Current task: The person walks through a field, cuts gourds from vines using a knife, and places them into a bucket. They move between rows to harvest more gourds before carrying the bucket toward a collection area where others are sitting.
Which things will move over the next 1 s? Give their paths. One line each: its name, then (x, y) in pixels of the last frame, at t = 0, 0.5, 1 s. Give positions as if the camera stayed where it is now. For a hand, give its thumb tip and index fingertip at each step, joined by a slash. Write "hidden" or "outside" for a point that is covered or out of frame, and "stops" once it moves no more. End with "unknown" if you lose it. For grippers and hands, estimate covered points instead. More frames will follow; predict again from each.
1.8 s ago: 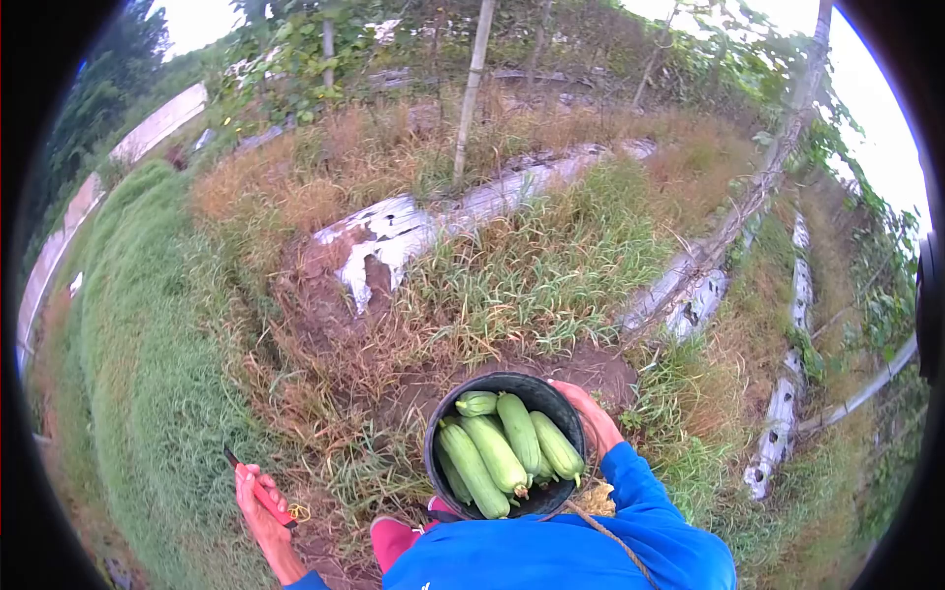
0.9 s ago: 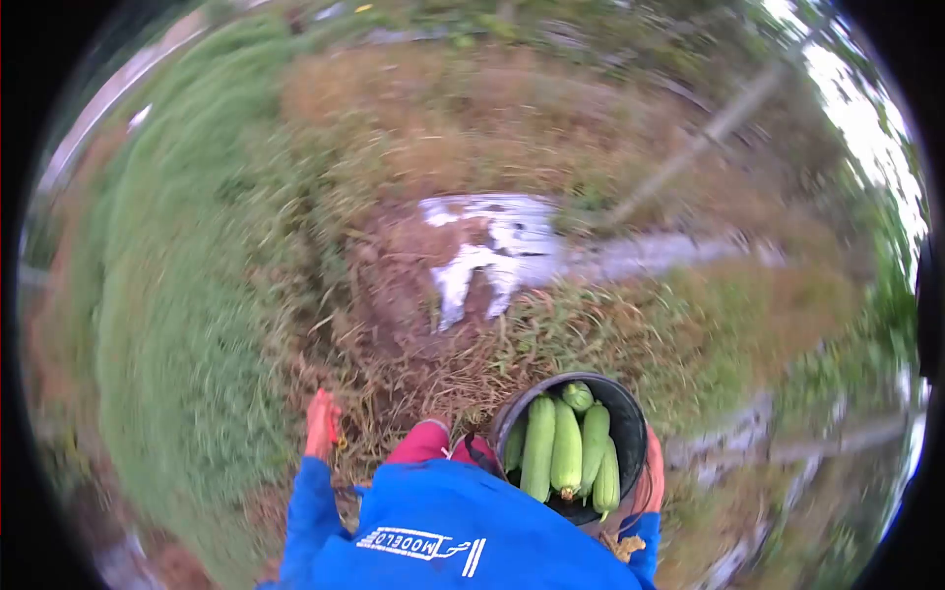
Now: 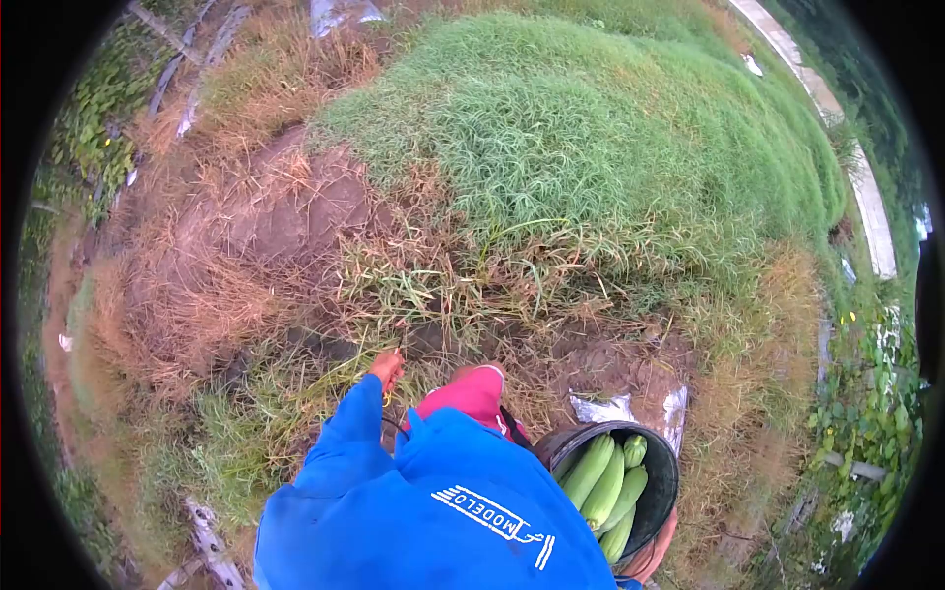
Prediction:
red-handled knife: (393, 369) (347, 364) (280, 228)
left hand: (400, 354)/(399, 360) (345, 350)/(349, 354) (273, 208)/(278, 208)

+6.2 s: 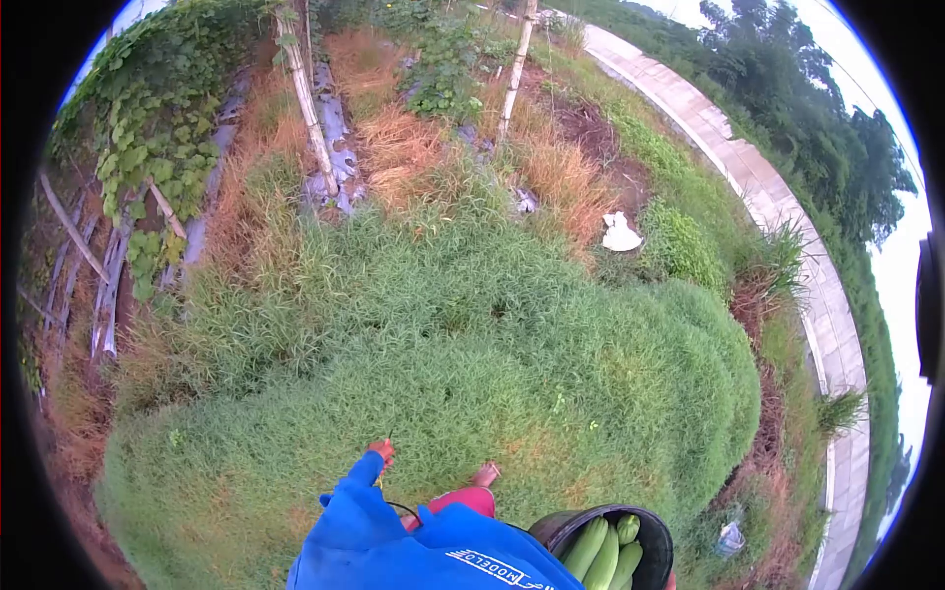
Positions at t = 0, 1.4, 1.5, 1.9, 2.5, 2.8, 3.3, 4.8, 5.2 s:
black bucket of green gourds: hidden hidden (676, 339) (644, 318) (573, 249) (516, 201) (483, 149) (397, 62) (391, 55)
red-handled knife: (385, 454) (510, 457) (506, 455) (495, 452) (425, 365) (392, 224) (383, 178) (342, 108) (336, 102)
left hand: (393, 446)/(391, 453) (513, 451)/(512, 454) (510, 449)/(509, 452) (498, 446)/(499, 449) (426, 357)/(427, 362) (394, 221)/(394, 225) (384, 175)/(385, 178) (343, 107)/(344, 109) (339, 105)/(340, 107)

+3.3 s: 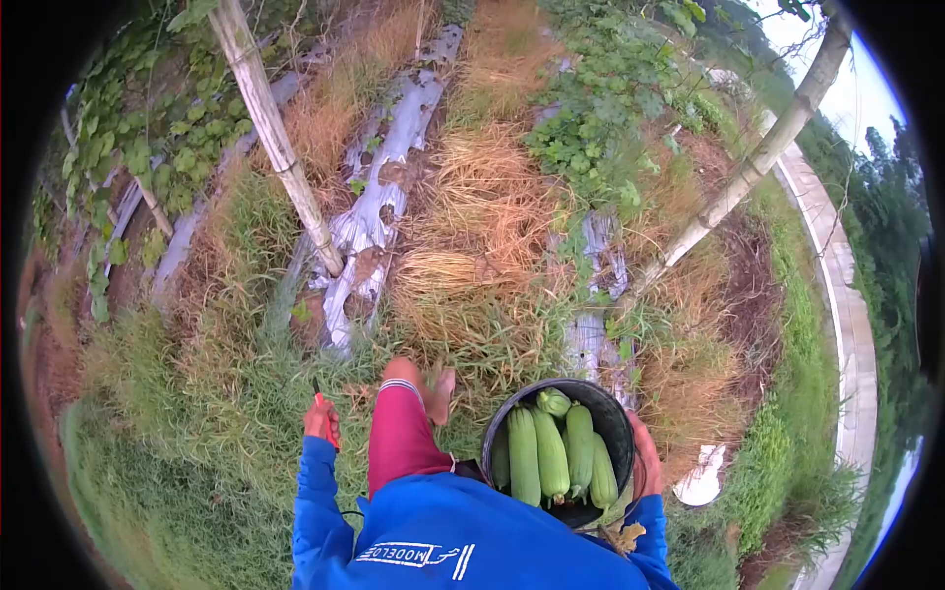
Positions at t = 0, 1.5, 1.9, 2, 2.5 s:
black bucket of green gourds: (560, 453) (512, 67) (515, 49) (518, 43) (528, 37)
red-handled knife: (323, 407) (391, 123) (403, 101) (405, 97) (451, 29)
left hand: (328, 401)/(329, 405) (396, 122)/(395, 125) (407, 108)/(408, 112) (412, 94)/(413, 98) (454, 28)/(453, 31)
right hand: (629, 412)/(615, 409) (546, 52)/(540, 57) (541, 35)/(537, 40) (543, 32)/(539, 37) (548, 30)/(548, 36)

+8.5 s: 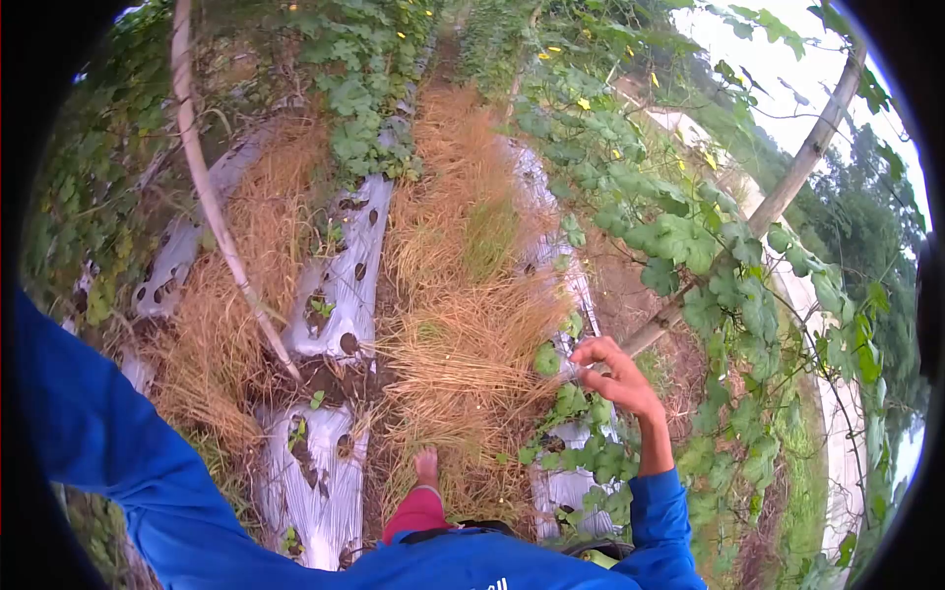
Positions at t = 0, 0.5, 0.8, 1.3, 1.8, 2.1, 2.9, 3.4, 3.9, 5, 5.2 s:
black bucket of green gourds: hidden (578, 404) (561, 321) (540, 193) (500, 132) (503, 116) (494, 78) (484, 65) (479, 57) (472, 37) (472, 37)
red-handled knife: hidden (327, 108) (348, 187) (401, 202) (386, 146) (411, 99) (426, 86) (427, 74) (430, 61) (437, 43) (436, 46)

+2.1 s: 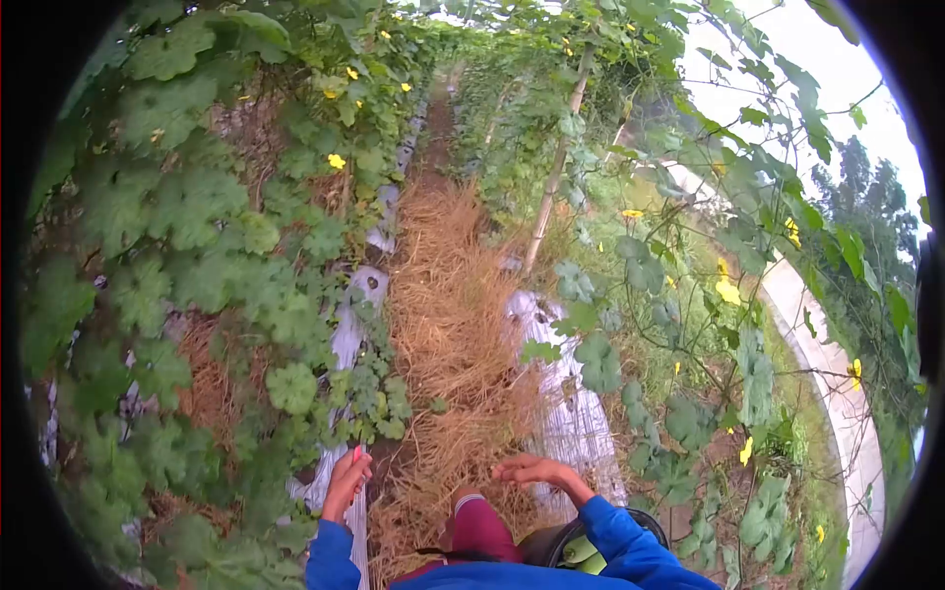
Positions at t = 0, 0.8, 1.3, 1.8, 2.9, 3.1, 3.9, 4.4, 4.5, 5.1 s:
black bucket of green gourds: (594, 547) (550, 305) (511, 221) (494, 180) (476, 124) (474, 121) (458, 109) (464, 106) (465, 105) (471, 102)
red-handled knife: (357, 459) (396, 289) (402, 224) (409, 181) (424, 130) (423, 133) (417, 122) (423, 113) (425, 115) (435, 112)
left hand: (364, 459)/(367, 464) (401, 285)/(401, 290) (406, 224)/(405, 229) (412, 180)/(412, 184) (426, 128)/(426, 131) (425, 131)/(426, 133) (419, 121)/(419, 123) (425, 111)/(426, 114) (426, 114)/(427, 116) (436, 111)/(436, 113)
right hand: (504, 477)/(496, 475) (486, 271)/(478, 278) (490, 199)/(486, 204) (469, 170)/(466, 172) (458, 122)/(457, 125) (458, 120)/(457, 123) (449, 107)/(448, 109) (450, 105)/(449, 107) (453, 106)/(452, 107) (459, 102)/(457, 104)

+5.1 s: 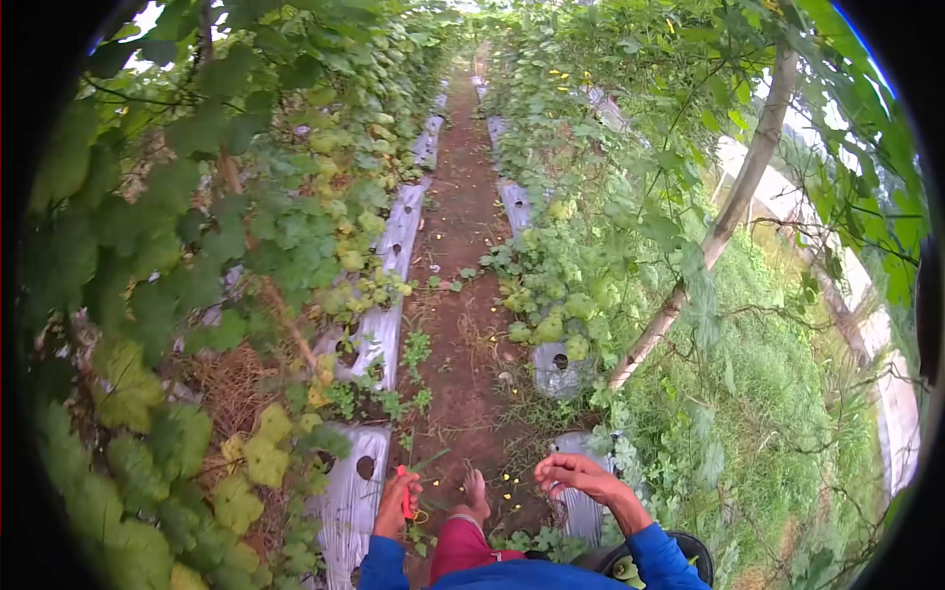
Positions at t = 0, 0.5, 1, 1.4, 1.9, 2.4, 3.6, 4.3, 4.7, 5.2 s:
black bucket of green gourds: (650, 565) (604, 374) (568, 256) (552, 193) (523, 152) (534, 166) (540, 153) (546, 135) stops
red-handled knife: (405, 487) (411, 342) (420, 284) (443, 227) (430, 189) (460, 147) (557, 103) (575, 109) stops
left hand: (409, 475)/(414, 480) (413, 331)/(417, 336) (423, 273)/(425, 278) (444, 221)/(446, 225) (431, 184)/(433, 189) (464, 146)/(464, 150) (554, 104)/(553, 104) (578, 108)/(577, 111) stops
right hand: (546, 467)/(537, 472) (542, 304)/(537, 310) (526, 226)/(523, 232) (520, 179)/(518, 184) (499, 148)/(498, 154) (538, 146)/(537, 151) (585, 137)/(589, 138) (575, 131)/(576, 134) stops

